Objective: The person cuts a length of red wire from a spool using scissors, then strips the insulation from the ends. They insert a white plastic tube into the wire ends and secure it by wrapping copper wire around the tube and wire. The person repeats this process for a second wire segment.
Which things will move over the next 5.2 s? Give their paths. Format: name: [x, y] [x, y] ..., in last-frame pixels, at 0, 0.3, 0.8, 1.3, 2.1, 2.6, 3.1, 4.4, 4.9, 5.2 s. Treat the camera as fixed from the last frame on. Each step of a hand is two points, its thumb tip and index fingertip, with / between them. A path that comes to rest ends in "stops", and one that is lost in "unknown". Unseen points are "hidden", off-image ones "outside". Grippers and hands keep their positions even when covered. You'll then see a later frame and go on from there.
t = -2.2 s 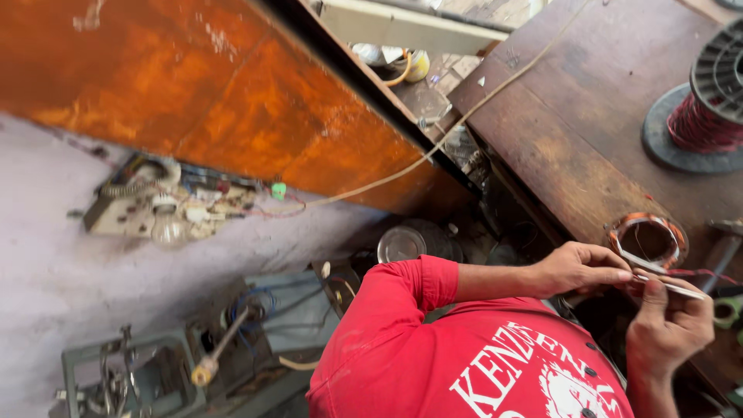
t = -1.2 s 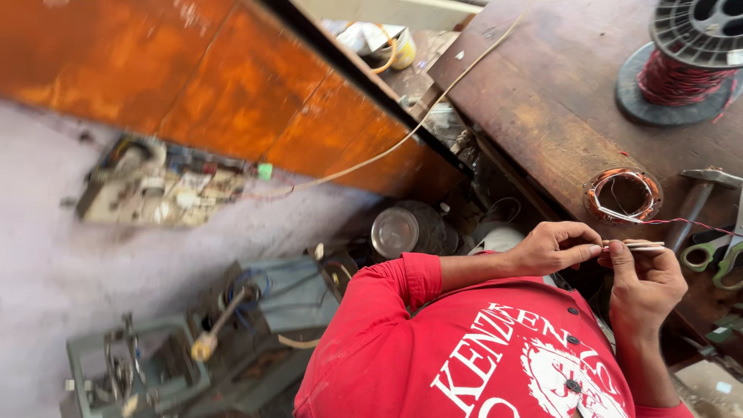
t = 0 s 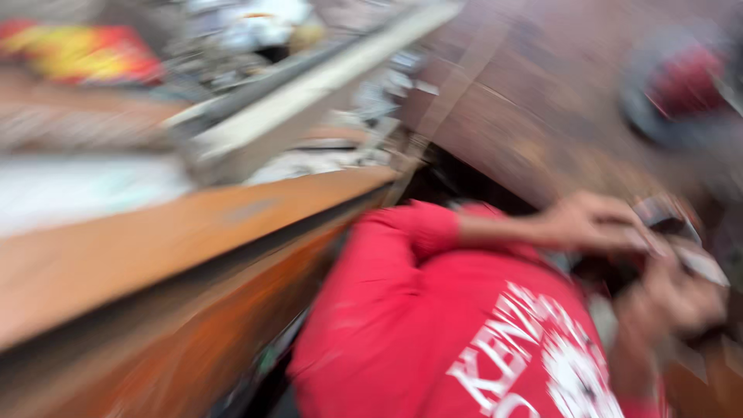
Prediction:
thin white plastic tubes: [694, 262] [659, 225] [653, 228] [648, 234] [632, 210] [642, 221] [646, 226] [638, 237] [622, 231] [637, 233]
left hand: [639, 244]/[648, 236] [616, 214]/[618, 216] [608, 215]/[611, 220] [613, 220]/[621, 221] [609, 205]/[607, 209] [613, 210]/[614, 212] [616, 213]/[619, 215] [612, 230]/[614, 226] [602, 225]/[608, 222] [598, 232]/[623, 227]
right hand: [664, 234]/[667, 235] [655, 224]/[660, 220] [645, 227]/[648, 223] [635, 232]/[638, 226] [647, 211]/[649, 202] [670, 229]/[674, 225] [675, 232]/[678, 228] [663, 230]/[664, 228] [634, 227]/[634, 226] [635, 229]/[635, 223]

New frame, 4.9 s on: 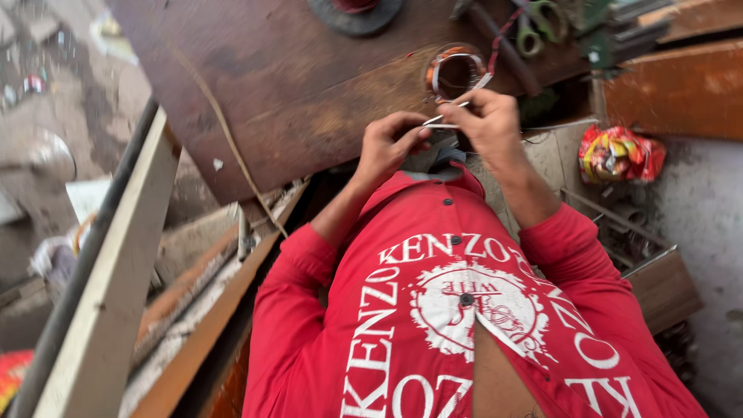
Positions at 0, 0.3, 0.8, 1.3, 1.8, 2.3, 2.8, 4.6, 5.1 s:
thin white plastic tubes: [442, 120] [451, 112] [450, 100] [454, 91] [485, 121] [509, 124] [484, 122] hidden hidden
metal-framed stool with wooden seat: [657, 290] [657, 290] [657, 290] [657, 290] [657, 290] [657, 290] [627, 268] hidden hidden
wooden desk drawer: [546, 116] [546, 116] [548, 91] [500, 89] hidden hidden hidden hidden hidden
left hand: [426, 130]/[430, 122] [429, 137]/[437, 119] [431, 118]/[433, 109] [440, 106]/[441, 100] [471, 128]/[471, 125] [492, 132]/[490, 133] [477, 121]/[474, 121] unknown
right hand: [444, 111]/[446, 108] [443, 114]/[444, 106] [556, 80]/[555, 85] [567, 38]/[527, 38] [514, 115]/[503, 124] [558, 228]/[559, 230] [539, 253]/[547, 255] [503, 159]/[496, 145] [477, 135]/[471, 127]

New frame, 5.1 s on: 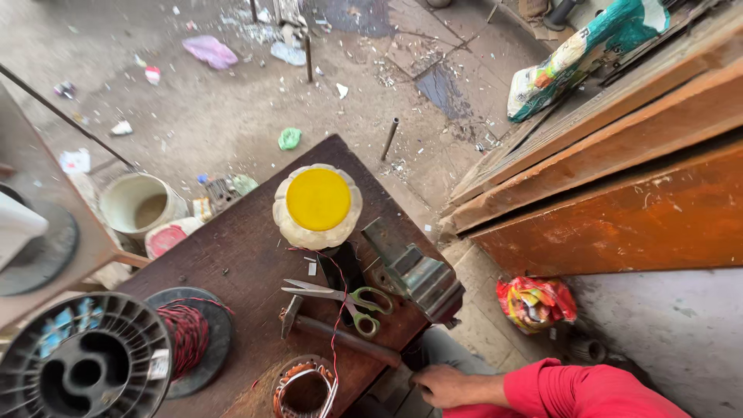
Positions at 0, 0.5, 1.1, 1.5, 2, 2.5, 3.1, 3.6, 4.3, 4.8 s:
right hand: [424, 393]/[415, 385] outside/[404, 410] outside outside outside outside outside/[381, 401] stops

